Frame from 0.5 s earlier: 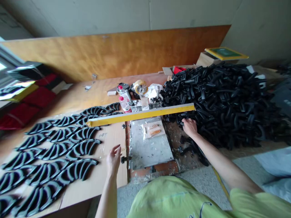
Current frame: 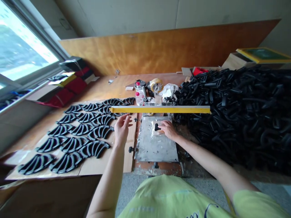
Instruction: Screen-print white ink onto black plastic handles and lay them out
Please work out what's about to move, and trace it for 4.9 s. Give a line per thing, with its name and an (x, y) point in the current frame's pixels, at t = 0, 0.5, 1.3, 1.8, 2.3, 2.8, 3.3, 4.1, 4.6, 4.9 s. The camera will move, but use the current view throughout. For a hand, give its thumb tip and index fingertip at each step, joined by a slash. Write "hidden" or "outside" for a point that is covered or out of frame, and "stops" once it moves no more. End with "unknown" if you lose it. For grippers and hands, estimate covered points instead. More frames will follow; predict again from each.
yellow-edged screen printing frame: (161, 110) (158, 133) (158, 138) (157, 138) (161, 110) (157, 109) (157, 109) (158, 138) stops
small ink-covered squeegee: hidden (159, 105) (155, 127) (152, 115) (156, 103) (156, 103) (156, 103) (156, 103) (152, 123) (153, 128)
curved black plastic handle: (160, 127) hidden hidden hidden (162, 127) (130, 137) (127, 144) stops
left hand: (129, 116)/(130, 115) (128, 128)/(135, 129) (140, 142)/(139, 137) (139, 140)/(138, 136) (127, 112)/(134, 110) (133, 136)/(134, 145) (129, 133)/(128, 138) (132, 135)/(136, 133) (140, 142)/(139, 137) (140, 142)/(139, 137)
right hand: (161, 129)/(158, 127) (179, 116)/(176, 112) (160, 128)/(158, 130) (157, 119)/(154, 114) (167, 126)/(167, 122) (184, 130)/(181, 129) (179, 126)/(174, 123) (178, 120)/(176, 117) (158, 122)/(157, 123) (160, 127)/(158, 129)

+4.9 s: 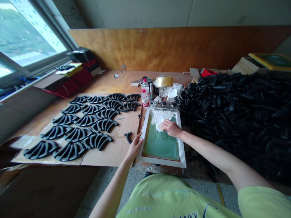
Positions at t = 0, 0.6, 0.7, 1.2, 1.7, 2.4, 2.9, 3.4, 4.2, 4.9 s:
yellow-edged screen printing frame: (162, 137) (172, 112) (173, 108) (169, 107) (169, 107) (167, 124) (162, 135) (162, 136) (173, 109) (169, 107)
small ink-covered squeegee: (161, 126) (166, 99) (166, 99) (166, 99) (166, 99) (166, 99) (162, 114) (160, 123) (166, 100) (166, 100)
curved black plastic handle: hidden (165, 126) (165, 126) (124, 138) (127, 140) stops
curved black plastic handle: hidden hidden hidden hidden (177, 126) hidden hidden hidden (165, 126) (118, 149)
left hand: (144, 139)/(143, 134) (134, 107)/(140, 106) (135, 106)/(140, 106) (128, 137)/(131, 143) (131, 135)/(129, 142) (134, 116)/(140, 115) (144, 139)/(141, 133) (144, 138)/(142, 134) (132, 105)/(141, 104) (120, 146)/(124, 152)
right hand: (165, 126)/(162, 127) (178, 117)/(178, 115) (172, 125)/(171, 122) (185, 133)/(183, 132) (178, 125)/(176, 126) unknown

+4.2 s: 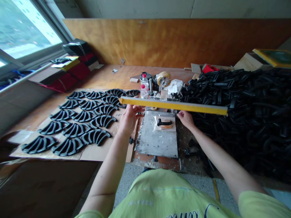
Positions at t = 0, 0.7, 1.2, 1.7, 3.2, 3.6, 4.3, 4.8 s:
yellow-edged screen printing frame: (173, 105) (169, 103) (169, 103) (164, 129) (165, 119) (169, 103) stops
curved black plastic handle: (164, 123) (116, 145) (118, 143) (120, 141) stops
curved black plastic handle: hidden (195, 126) (165, 123) hidden hidden (162, 121) hidden hidden
left hand: (130, 100)/(139, 100) (118, 142)/(123, 148) (131, 119)/(132, 122) (134, 120)/(140, 119) (128, 109)/(138, 110) (152, 122)/(156, 124) unknown
right hand: (178, 114)/(178, 112) (197, 126)/(193, 124) (166, 125)/(165, 123) unknown

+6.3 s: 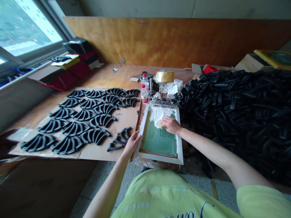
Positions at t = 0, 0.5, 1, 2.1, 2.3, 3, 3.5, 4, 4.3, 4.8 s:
yellow-edged screen printing frame: (161, 133) (163, 127) (168, 103) stops
small ink-covered squeegee: (160, 123) (163, 96) stops
curved black plastic handle: (129, 132) (129, 132) (129, 132) (127, 131) (127, 131) (125, 130) (134, 114) (136, 113) (134, 112) (131, 111)
curved black plastic handle: (125, 134) (125, 134) (125, 134) (122, 135) (122, 135) (121, 133) (130, 116) (131, 113) (130, 111) (127, 111)
curved black plastic handle: (120, 140) (120, 140) (120, 140) (120, 140) (119, 140) (119, 138) (126, 118) (128, 114) (126, 112) (123, 112)
curved black plastic handle: (115, 147) (115, 147) (115, 147) (108, 147) (109, 146) (112, 141) (120, 120) (123, 113) (121, 112) (119, 112)
curved black plastic handle: hidden hidden (160, 123) (108, 153) (109, 152) (111, 148) (118, 125) (120, 116) (118, 115) (116, 113)
left hand: (142, 135)/(141, 131) (132, 118)/(138, 117) (146, 122)/(150, 122) (118, 150)/(115, 148) (119, 147)/(117, 146) (119, 145)/(119, 143) (127, 124)/(126, 122) (126, 117)/(127, 118) (123, 116)/(123, 116) (123, 121)/(122, 119)
right hand: (163, 124)/(161, 124) (180, 99)/(181, 95) (164, 126)/(163, 125) (126, 140)/(127, 138) (125, 140)/(126, 138) (123, 142)/(125, 137) (129, 122)/(132, 119) (130, 119)/(133, 117) (128, 117)/(130, 116) (135, 122)/(135, 119)

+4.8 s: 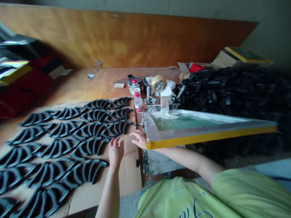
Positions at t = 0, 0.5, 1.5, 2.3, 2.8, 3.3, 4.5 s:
yellow-edged screen printing frame: (200, 126) (200, 126) (200, 126) (200, 126) (200, 126) (169, 138) (169, 143)
small ink-covered squeegee: (165, 103) (165, 103) (165, 103) (165, 103) (165, 103) (165, 103) (172, 137)
curved black plastic handle: hidden hidden (214, 138) (196, 127) (168, 132) hidden hidden
left hand: (122, 141)/(120, 138) (209, 164)/(210, 158) (208, 144)/(210, 144) (169, 165)/(169, 164) (155, 157)/(153, 150) (147, 147)/(150, 142) (153, 153)/(150, 148)
right hand: (140, 140)/(138, 136) (233, 156)/(231, 153) (217, 142)/(217, 135) (197, 131)/(195, 121) (170, 134)/(165, 128) (191, 124)/(186, 124) (173, 133)/(169, 135)

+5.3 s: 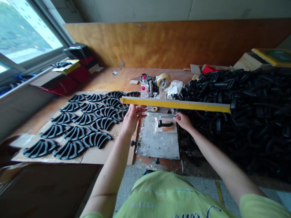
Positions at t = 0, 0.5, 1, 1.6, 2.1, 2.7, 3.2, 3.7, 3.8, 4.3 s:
yellow-edged screen printing frame: (175, 104) (170, 106) (170, 106) (173, 105) (164, 130) (162, 134) (163, 135) (172, 109) (171, 107) (164, 106)
small ink-covered squeegee: (163, 95) (163, 95) (163, 95) (163, 95) (163, 95) (160, 122) (161, 120) (164, 97) stops
curved black plastic handle: (165, 124) (136, 135) hidden hidden hidden (126, 137) stops
curved black plastic handle: hidden hidden (187, 126) (162, 124) hidden hidden hidden (165, 124) (166, 124) (125, 139)
left hand: (134, 105)/(140, 103) (139, 135)/(141, 141) unknown
right hand: (176, 116)/(176, 114) (172, 133)/(170, 131) (185, 126)/(183, 125) (159, 124)/(158, 119) (181, 116)/(177, 114) (162, 121)/(162, 122) (162, 122)/(160, 120) unknown

